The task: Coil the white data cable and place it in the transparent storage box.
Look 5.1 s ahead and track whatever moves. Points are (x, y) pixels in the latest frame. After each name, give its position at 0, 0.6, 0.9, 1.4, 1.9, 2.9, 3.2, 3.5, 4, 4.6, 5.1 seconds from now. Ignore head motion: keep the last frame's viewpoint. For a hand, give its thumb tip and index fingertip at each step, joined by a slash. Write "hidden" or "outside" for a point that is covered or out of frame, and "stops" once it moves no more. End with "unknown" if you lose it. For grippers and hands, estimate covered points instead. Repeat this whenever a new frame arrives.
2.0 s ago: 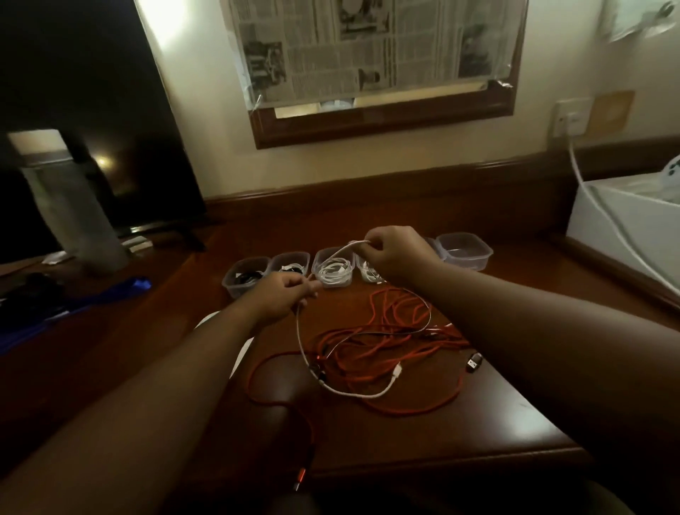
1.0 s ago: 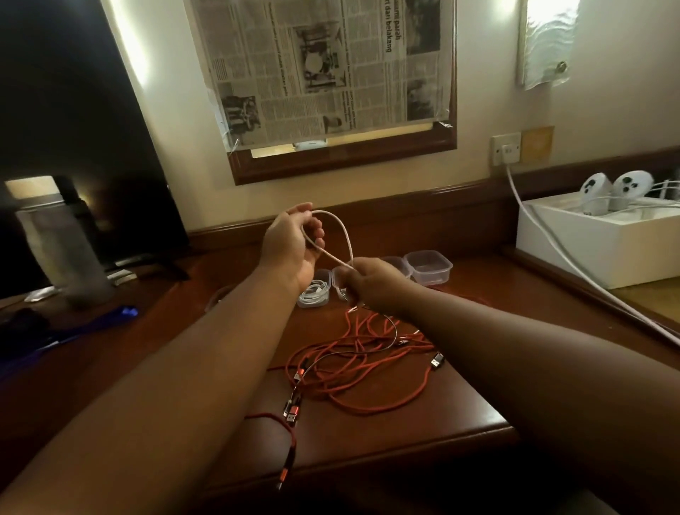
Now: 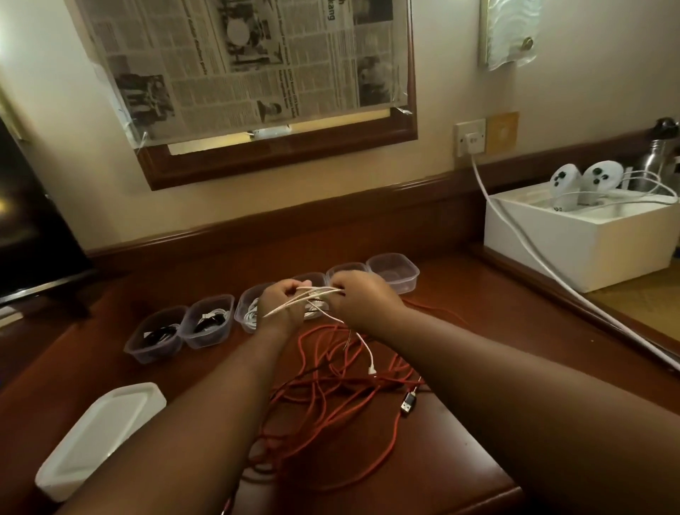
white data cable: (317, 295) (328, 223) (314, 262) (316, 427) (323, 383) (308, 413) (267, 461) (295, 502) (324, 444) (308, 335) outside
black data cable: (335, 382) (335, 382) (335, 382) (407, 337) (424, 315) stops
tangled red cables: (335, 388) (335, 388) (335, 388) (354, 371) (395, 328) stops
left hand: (311, 287)/(312, 290) (258, 260)/(268, 274) (235, 256)/(257, 259) (272, 460)/(279, 481) (280, 393)/(281, 407) (210, 358)/(223, 383) (241, 328)/(245, 365) (243, 355)/(267, 357) (306, 470)/(321, 484) (310, 438)/(333, 440) (266, 394)/(278, 422)
right hand: (323, 293)/(334, 304) (346, 240)/(340, 256) (324, 313)/(323, 334) (356, 461)/(360, 477) (338, 401)/(341, 399) (289, 488)/(319, 461) (191, 487)/(210, 493) (212, 423)/(182, 489) (327, 411)/(340, 427) (267, 366)/(269, 379) (245, 402)/(263, 470)

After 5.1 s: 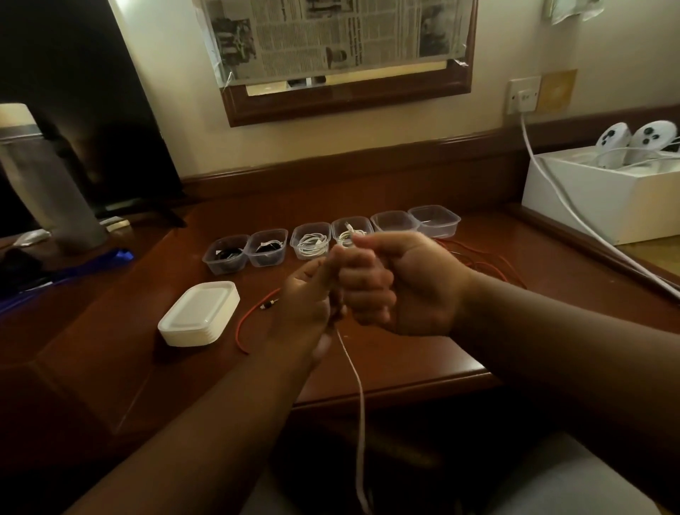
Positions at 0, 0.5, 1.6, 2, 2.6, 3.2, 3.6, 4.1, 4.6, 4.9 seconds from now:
white data cable: (342, 334) (395, 228) (364, 273) (359, 280) (357, 266) (348, 269) (359, 256) (360, 247) (354, 257) (360, 252)
left hand: (350, 248)/(356, 268) (371, 266)/(367, 275) (383, 283)/(364, 246) (385, 277)/(366, 281) (356, 237)/(357, 256) (349, 238)/(343, 265) (340, 246)/(346, 240) (354, 244)/(354, 238) (353, 255)/(353, 243) (353, 269)/(353, 250)
right hand: (346, 234)/(364, 261) (363, 241)/(386, 270) (352, 262)/(367, 294) (356, 240)/(377, 308) (364, 249)/(344, 256) (350, 248)/(349, 265) (365, 239)/(360, 255) (368, 233)/(361, 247) (357, 244)/(358, 255) (366, 237)/(367, 249)

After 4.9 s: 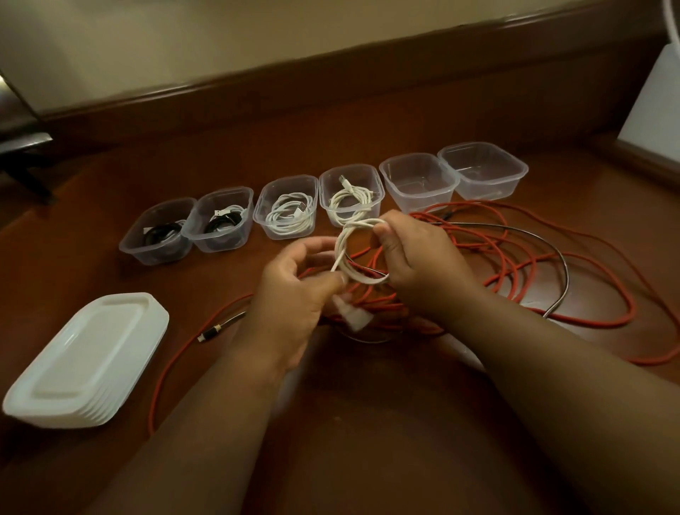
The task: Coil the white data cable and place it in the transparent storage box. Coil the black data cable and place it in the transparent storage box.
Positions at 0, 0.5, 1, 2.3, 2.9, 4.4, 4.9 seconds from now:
white data cable: (362, 252) (371, 231) (351, 240) (360, 253) (440, 156) (420, 186) (420, 186)
black data cable: (515, 229) (515, 229) (515, 229) (515, 229) (515, 229) (455, 253) (357, 211)
left hand: (350, 282)/(348, 248) (339, 254)/(341, 247) (340, 253)/(351, 248) (353, 270)/(345, 238) (381, 217)/(375, 199) (388, 333)/(376, 324) (325, 259)/(321, 271)
right hand: (374, 224)/(376, 244) (390, 216)/(373, 234) (370, 229)/(358, 251) (381, 241)/(377, 255) (460, 143)/(456, 162) (406, 322)/(402, 278) (413, 215)/(409, 248)

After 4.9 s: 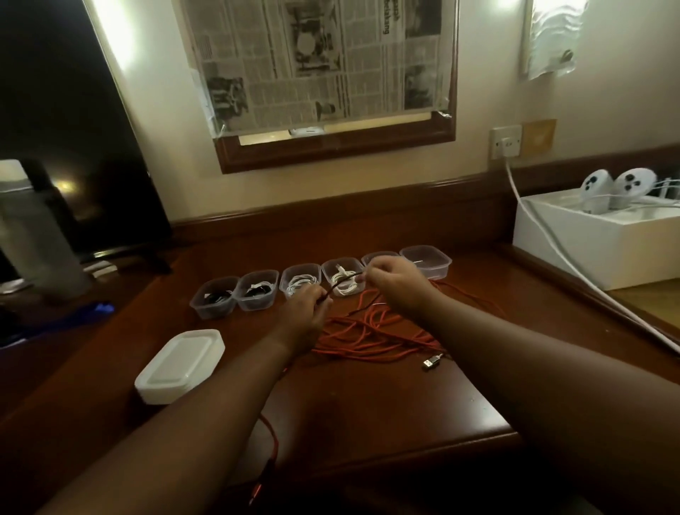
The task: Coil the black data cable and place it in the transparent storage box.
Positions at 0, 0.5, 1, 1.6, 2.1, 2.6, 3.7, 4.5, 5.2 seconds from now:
black data cable: (345, 279) (369, 247) (364, 260) (391, 274) (369, 250) (388, 232) (351, 251) (346, 252) (341, 274)
left hand: (329, 298)/(327, 305) (317, 258)/(315, 274) (323, 263)/(321, 284) (366, 294)/(356, 307) (355, 242)/(346, 254) (350, 217)/(363, 226) (273, 275)/(309, 255) (321, 262)/(330, 274) (321, 261)/(330, 279)
right hand: (364, 273)/(364, 287) (381, 217)/(354, 224) (376, 218)/(368, 230) (406, 213)/(415, 222) (386, 262)/(388, 273) (409, 251)/(401, 265) (419, 225)/(395, 276) (375, 305)/(379, 318) (355, 298)/(380, 328)

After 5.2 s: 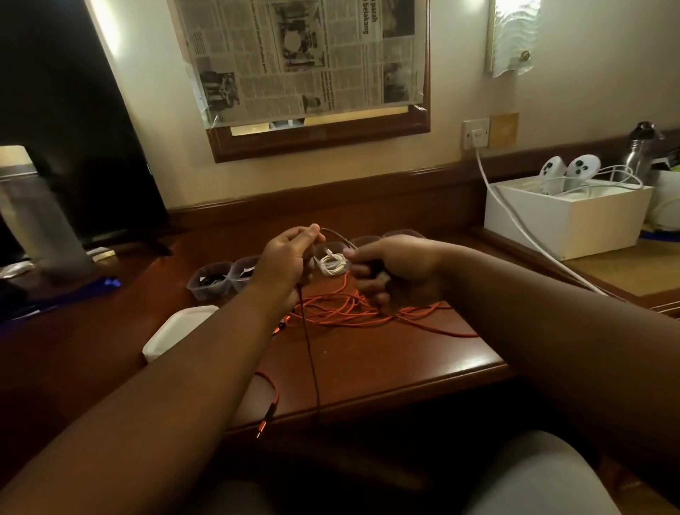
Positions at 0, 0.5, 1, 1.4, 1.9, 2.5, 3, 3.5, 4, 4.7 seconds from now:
black data cable: (331, 234) (342, 256) (340, 252) (330, 266) (367, 212) (378, 198) (349, 236) (350, 267) (344, 266) (345, 272)
left hand: (314, 227)/(322, 241) (342, 271)/(355, 270) (338, 260)/(342, 270) (344, 266)/(342, 271) (357, 278)/(367, 279) (358, 285)/(370, 281) (327, 238)/(336, 249) (331, 247)/(351, 259) (333, 246)/(345, 250) (334, 261)/(338, 257)
right hand: (344, 252)/(365, 271) (339, 249)/(351, 264) (338, 198)/(312, 216) (337, 259)/(343, 288) (337, 224)/(343, 238) (352, 199)/(345, 221) (341, 215)/(359, 246) (333, 233)/(353, 259) (344, 242)/(343, 258) (353, 253)/(352, 269)

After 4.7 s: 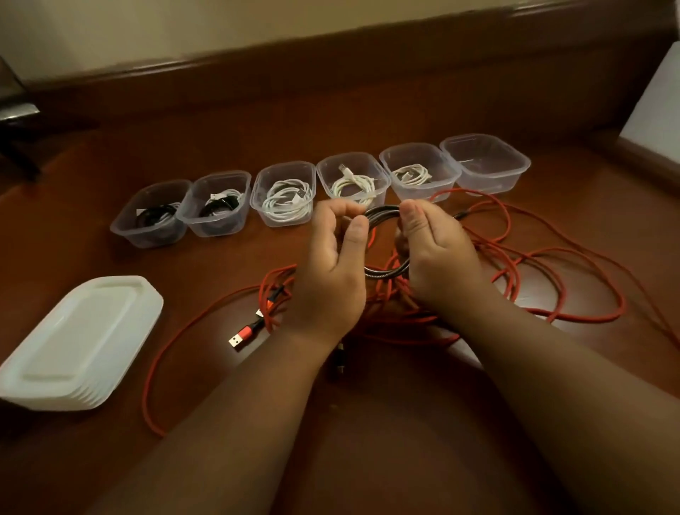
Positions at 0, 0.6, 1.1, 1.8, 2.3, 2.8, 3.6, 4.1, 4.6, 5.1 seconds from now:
black data cable: (384, 242) (392, 237) (387, 241) (412, 223) (396, 214) (379, 226) (377, 230) (384, 214) (367, 218) (366, 226)
left hand: (361, 217)/(370, 209) (382, 235)/(386, 217) (379, 257)/(378, 216) (360, 234)/(375, 237) (362, 227)/(379, 224) (375, 242)/(368, 226) (369, 259)/(377, 207) (363, 237)/(357, 224) (362, 241)/(352, 224) (361, 243)/(362, 228)
right hand: (403, 201)/(397, 235) (408, 200)/(409, 231) (403, 206)/(408, 228) (440, 177)/(432, 214) (431, 185)/(418, 219) (398, 211)/(398, 231) (399, 211)/(393, 222) (407, 202)/(398, 222) (390, 222)/(373, 242) (390, 230)/(375, 234)

